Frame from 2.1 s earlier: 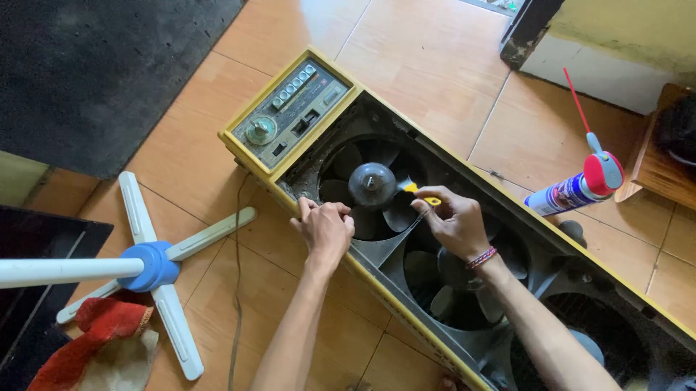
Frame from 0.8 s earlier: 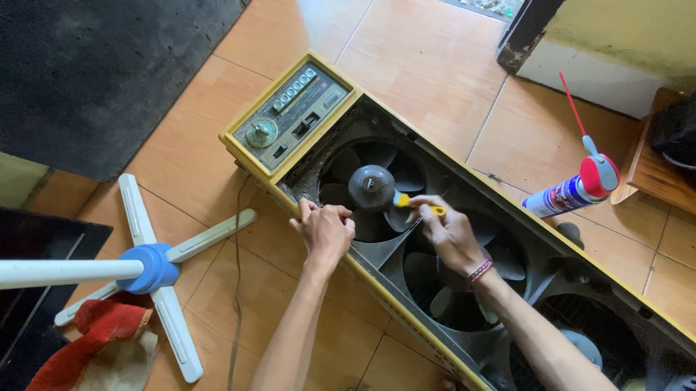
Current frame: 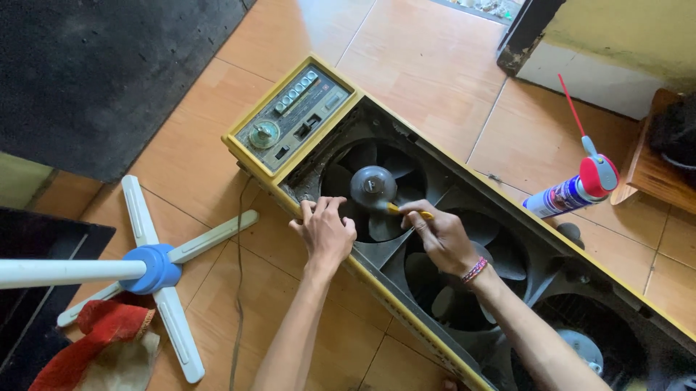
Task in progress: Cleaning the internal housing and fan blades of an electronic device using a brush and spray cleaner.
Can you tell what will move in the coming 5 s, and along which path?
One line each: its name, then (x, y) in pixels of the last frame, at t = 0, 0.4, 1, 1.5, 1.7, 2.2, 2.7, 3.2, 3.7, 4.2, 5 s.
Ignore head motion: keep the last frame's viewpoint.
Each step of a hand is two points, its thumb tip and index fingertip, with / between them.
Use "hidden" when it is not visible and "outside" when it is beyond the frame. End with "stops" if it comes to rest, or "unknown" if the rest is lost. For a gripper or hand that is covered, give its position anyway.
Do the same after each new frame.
small yellow-handled brush: (405, 211) (409, 202) (412, 196) (406, 214) (412, 194) (420, 201) (423, 198) (419, 200) (420, 207) (420, 198) (408, 211)
right hand: (412, 213)/(397, 213) (414, 207)/(401, 206) (418, 198)/(404, 196) (411, 204)/(398, 214) (420, 195)/(402, 198) (424, 195)/(413, 200) (418, 193)/(410, 195) (420, 193)/(414, 201) (419, 196)/(413, 208) (413, 198)/(417, 207) (408, 200)/(405, 219)

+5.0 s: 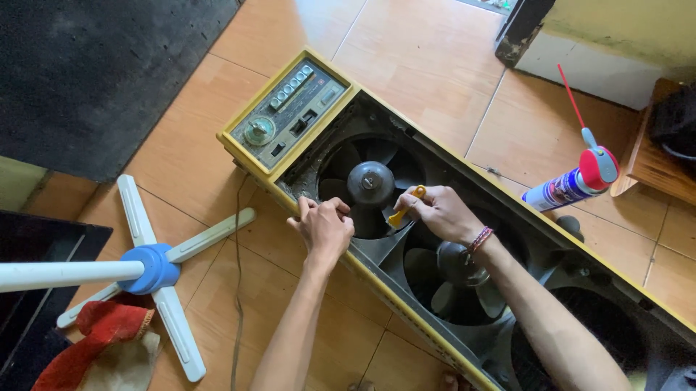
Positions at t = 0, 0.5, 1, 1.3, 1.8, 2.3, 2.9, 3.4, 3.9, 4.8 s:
small yellow-handled brush: (406, 207) (405, 207) (411, 195) (406, 196) (411, 191) (407, 197) (416, 189) (413, 197) (413, 199) (413, 191)
left hand: (342, 219)/(347, 213) (341, 220)/(346, 214) (341, 220)/(347, 214) (341, 219)/(347, 213) (341, 220)/(347, 214) (343, 218)/(345, 198) (343, 220)/(347, 213) stops
right hand: (405, 196)/(402, 215) (402, 195)/(401, 215) (406, 196)/(410, 209) (407, 186)/(401, 197) (406, 186)/(404, 197) (402, 191)/(399, 199) (409, 187)/(404, 189) (409, 187)/(409, 197) (409, 189)/(407, 203) (405, 187)/(407, 197)

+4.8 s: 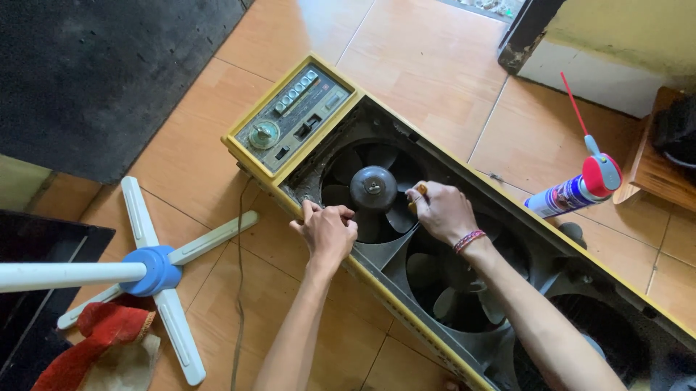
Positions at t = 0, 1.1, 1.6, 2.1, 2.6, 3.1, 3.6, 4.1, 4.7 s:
small yellow-handled brush: (418, 197) (421, 192) (405, 209) (397, 203) (392, 209) (380, 200) (378, 210) (411, 205) (416, 202)
right hand: (410, 193)/(411, 202) (414, 192)/(411, 196) (403, 201)/(398, 210) (399, 203)/(390, 202) (388, 208)/(380, 209) (379, 205)/(371, 203) (380, 211)/(370, 213) (415, 197)/(406, 208) (424, 185)/(415, 198)

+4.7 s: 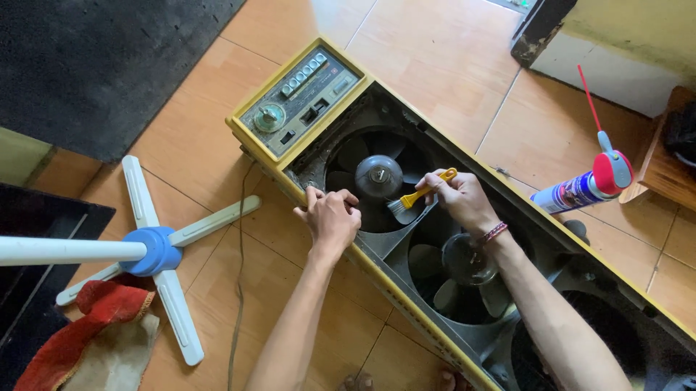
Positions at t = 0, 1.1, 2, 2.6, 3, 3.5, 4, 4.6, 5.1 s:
small yellow-handled brush: (421, 192) (429, 188) (419, 190) (414, 190) (420, 192) (413, 203) (402, 204) (413, 196) (426, 186)
right hand: (430, 176)/(420, 189) (423, 181)/(421, 190) (413, 184)/(415, 193) (418, 178)/(406, 187) (421, 180)/(415, 190) (407, 198)/(407, 210) (399, 200)/(392, 204) (412, 194)/(408, 196) (427, 179)/(418, 184)

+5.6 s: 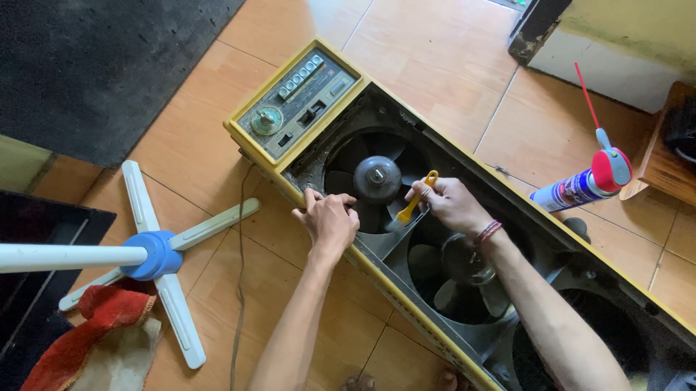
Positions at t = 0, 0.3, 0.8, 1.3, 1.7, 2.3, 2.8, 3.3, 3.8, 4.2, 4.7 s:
small yellow-handled brush: (415, 201) (417, 199) (418, 192) (411, 196) (416, 190) (409, 200) (413, 198) (400, 229) (374, 236) (369, 232) (420, 258)
left hand: (348, 213)/(353, 204) (347, 213)/(353, 204) (347, 213)/(352, 204) (354, 213)/(357, 206) (348, 215)/(354, 198) (347, 216)/(357, 202) (348, 214)/(357, 201) (318, 218)/(311, 196) (319, 222)/(318, 201) (309, 227)/(316, 203) (308, 234)/(314, 205)
right hand: (414, 183)/(409, 202) (408, 190)/(414, 205) (417, 175)/(415, 194) (411, 183)/(407, 195) (408, 189)/(405, 193) (408, 186)/(406, 200) (410, 185)/(408, 200) (405, 225)/(392, 222) (381, 232)/(369, 231) (375, 220)/(360, 236) (433, 237)/(415, 254)

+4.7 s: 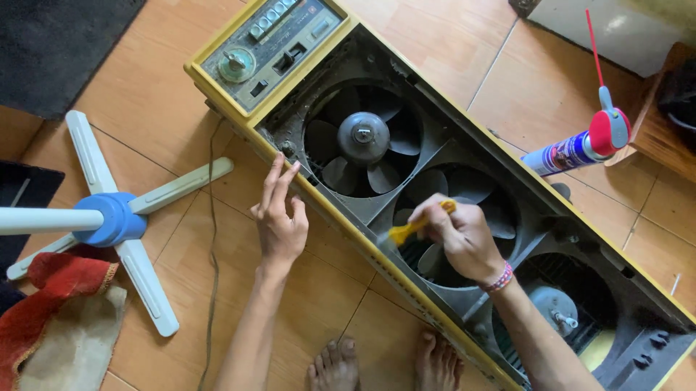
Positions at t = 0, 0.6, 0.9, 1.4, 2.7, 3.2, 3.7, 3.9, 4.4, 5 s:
small yellow-handled brush: (415, 226) (429, 256) (445, 249) (446, 239) (398, 190) (391, 187) (411, 177) (404, 187) (387, 195) (372, 177)
right hand: (432, 204)/(410, 222) (435, 233)/(425, 254) (453, 236)/(441, 253) (457, 231)/(443, 243) (407, 182)/(393, 186) (387, 184)/(383, 192) (403, 175)/(402, 181) (404, 179)/(395, 190) (390, 190)/(378, 200) (376, 180)/(366, 179)

